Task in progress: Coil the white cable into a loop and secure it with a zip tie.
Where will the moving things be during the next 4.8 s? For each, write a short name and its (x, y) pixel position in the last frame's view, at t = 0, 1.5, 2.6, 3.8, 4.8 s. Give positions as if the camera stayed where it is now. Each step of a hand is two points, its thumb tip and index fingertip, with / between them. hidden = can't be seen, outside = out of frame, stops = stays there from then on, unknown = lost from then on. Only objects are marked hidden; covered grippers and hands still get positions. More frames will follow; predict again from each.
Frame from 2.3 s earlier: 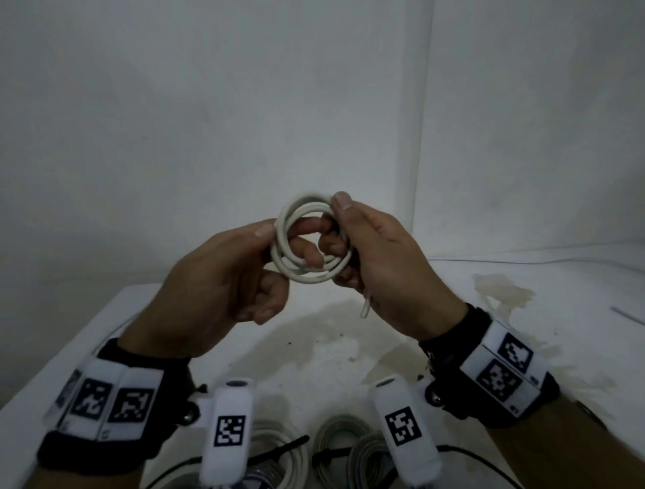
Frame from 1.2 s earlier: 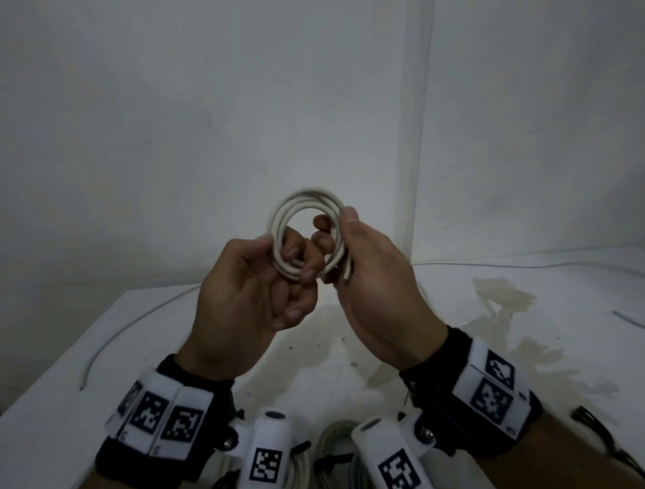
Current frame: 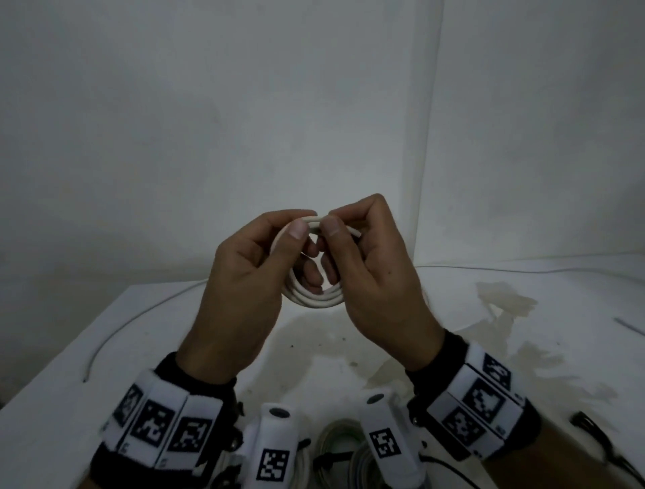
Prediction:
off-white coiled cable: (313, 262) (469, 360) (408, 304) (329, 261) (318, 249)
black zip tie: (603, 440) (590, 411) (461, 254) (322, 240) (317, 256)
left hand: (296, 222)/(315, 216) (452, 305)/(459, 323) (390, 244)/(403, 260) (303, 219)/(327, 211) (291, 207)/(317, 202)
right hand: (332, 222)/(331, 228) (574, 387)/(594, 406) (453, 213)/(466, 204) (336, 208)/(329, 209) (329, 224)/(321, 197)

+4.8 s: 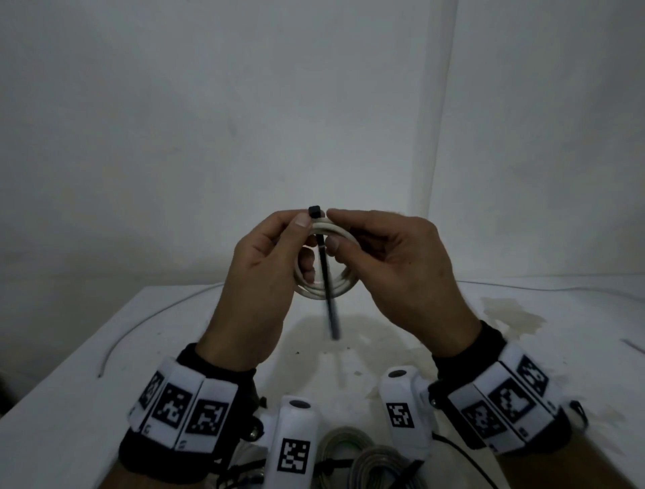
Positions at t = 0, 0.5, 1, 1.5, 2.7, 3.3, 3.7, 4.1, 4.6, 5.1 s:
off-white coiled cable: (326, 260) (318, 260) (312, 262) (306, 264) (309, 262) (311, 260) (325, 274) (365, 308) (335, 300) (312, 269)
black zip tie: (324, 267) (318, 240) (333, 217) (335, 227) (325, 243) (326, 227) (345, 250) (385, 248) (350, 251) (305, 223)
left hand: (302, 219)/(326, 216) (299, 219)/(326, 220) (294, 221)/(317, 222) (296, 221)/(316, 222) (307, 225)/(322, 216) (312, 228)/(326, 220) (332, 243)/(346, 238) (367, 262)/(385, 268) (334, 239)/(340, 250) (293, 203)/(309, 215)
right hand: (337, 237)/(331, 211) (334, 238)/(322, 212) (334, 229)/(320, 224) (352, 211)/(326, 234) (332, 231)/(321, 262) (335, 227)/(323, 254) (350, 222)/(343, 218) (391, 200)/(387, 212) (360, 220)/(350, 245) (333, 227)/(302, 240)

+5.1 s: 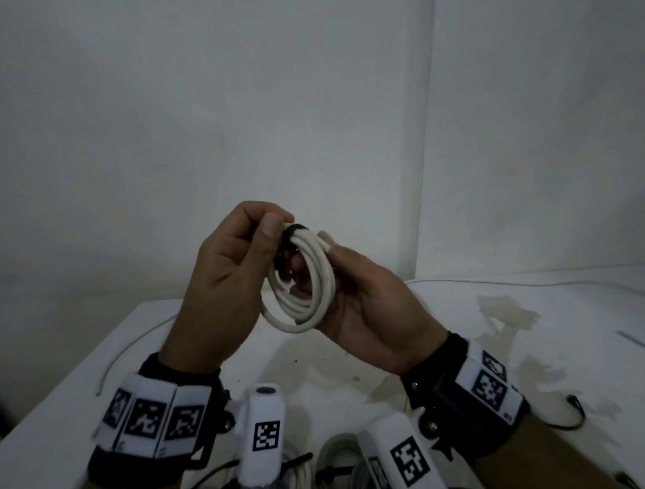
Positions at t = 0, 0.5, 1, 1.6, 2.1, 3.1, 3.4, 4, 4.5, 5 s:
off-white coiled cable: (299, 279) (298, 252) (363, 357) (382, 364) (296, 421) hidden hidden (281, 400) stops
black zip tie: (290, 234) (291, 234) (357, 343) (398, 367) hidden hidden hidden (281, 409) stops
white cable: (166, 321) (166, 321) (166, 321) (166, 321) (166, 321) (356, 248) (325, 234) (315, 278) (322, 269) (297, 258)
left hand: (276, 216)/(294, 226) (303, 237)/(317, 253) (352, 312)/(378, 345) (377, 341)/(392, 382) (299, 451)/(270, 440) (336, 227)/(345, 227) (329, 236)/(352, 243) (297, 254)/(313, 271) (306, 234)/(330, 230) (285, 228)/(304, 243)
right hand: (317, 237)/(288, 251) (322, 242)/(306, 261) (386, 331)/(365, 341) (426, 350)/(428, 361) (437, 339)/(426, 330) (483, 234)/(445, 224) (404, 265)/(400, 283) (378, 239)/(376, 243) (351, 235)/(334, 270) (352, 248)/(328, 277)

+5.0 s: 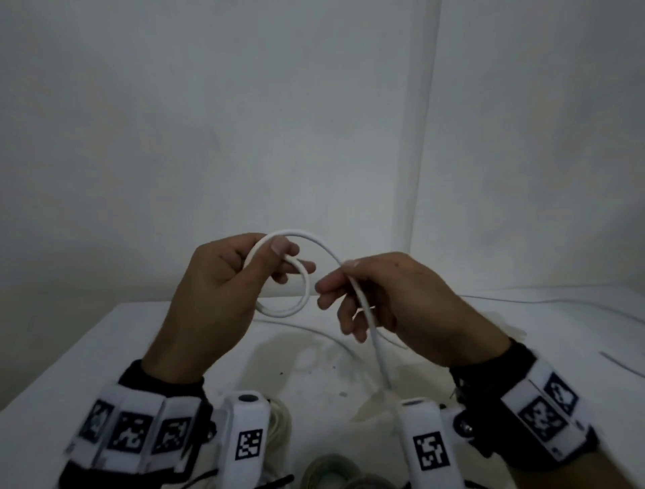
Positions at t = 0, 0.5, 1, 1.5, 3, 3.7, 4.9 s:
white cable: (292, 272) (312, 275) (321, 288) (319, 273) (325, 247) (339, 248) (322, 252)
left hand: (280, 239)/(299, 255) (296, 251)/(319, 265) (301, 269)/(312, 292) (294, 251)/(309, 262) (287, 239)/(308, 244) (299, 256)/(330, 256) (290, 239)/(312, 259)
right hand: (348, 262)/(323, 292) (341, 247)/(335, 288) (347, 251)/(345, 297) (355, 240)/(335, 288) (363, 222)/(337, 262) (383, 210)/(336, 279) (352, 227)/(330, 253)

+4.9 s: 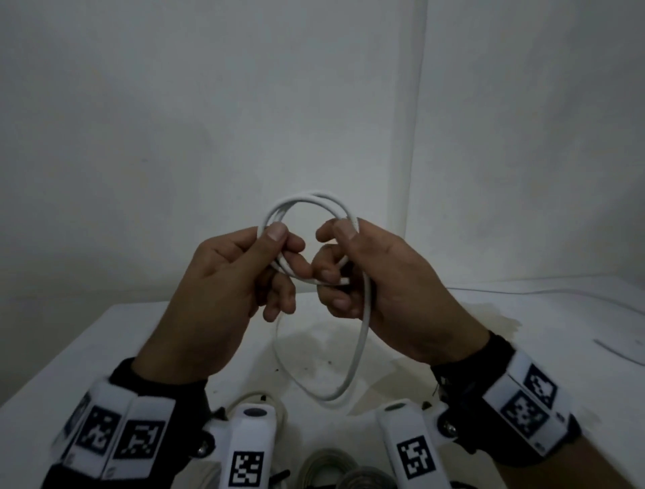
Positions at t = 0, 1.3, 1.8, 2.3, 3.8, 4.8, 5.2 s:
white cable: (309, 240) (316, 255) (314, 263) (312, 267) (315, 266) (329, 251) (332, 254)
left hand: (278, 230)/(302, 250) (279, 230)/(311, 263) (278, 233)/(298, 276) (280, 236)/(294, 272) (269, 237)/(290, 270) (272, 238)/(313, 247) (281, 241)/(297, 218)
right hand: (341, 217)/(320, 243) (345, 225)/(315, 237) (349, 225)/(314, 237) (343, 230)/(307, 229) (348, 229)/(308, 212) (370, 202)/(362, 247) (374, 205)/(371, 246)

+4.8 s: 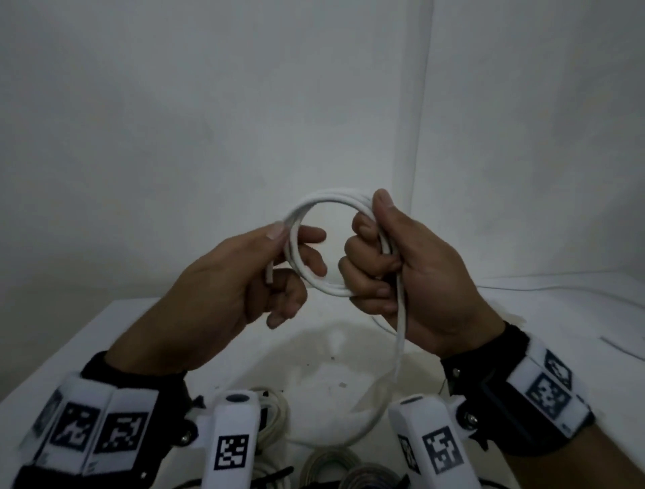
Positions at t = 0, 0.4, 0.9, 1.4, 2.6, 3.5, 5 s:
white cable: (336, 243) (339, 247) (342, 239) (327, 249) (324, 241) (310, 219) (327, 250)
left hand: (277, 229)/(319, 239) (286, 232)/(302, 210) (283, 242)/(312, 231) (295, 257)/(310, 258) (284, 236)/(312, 257) (271, 224)/(295, 228) (275, 223)/(294, 251)
right hand: (378, 193)/(370, 238) (382, 196)/(379, 238) (386, 191)/(381, 237) (371, 202)/(353, 238) (368, 205)/(345, 234) (345, 234)/(327, 248) (365, 214)/(334, 220)

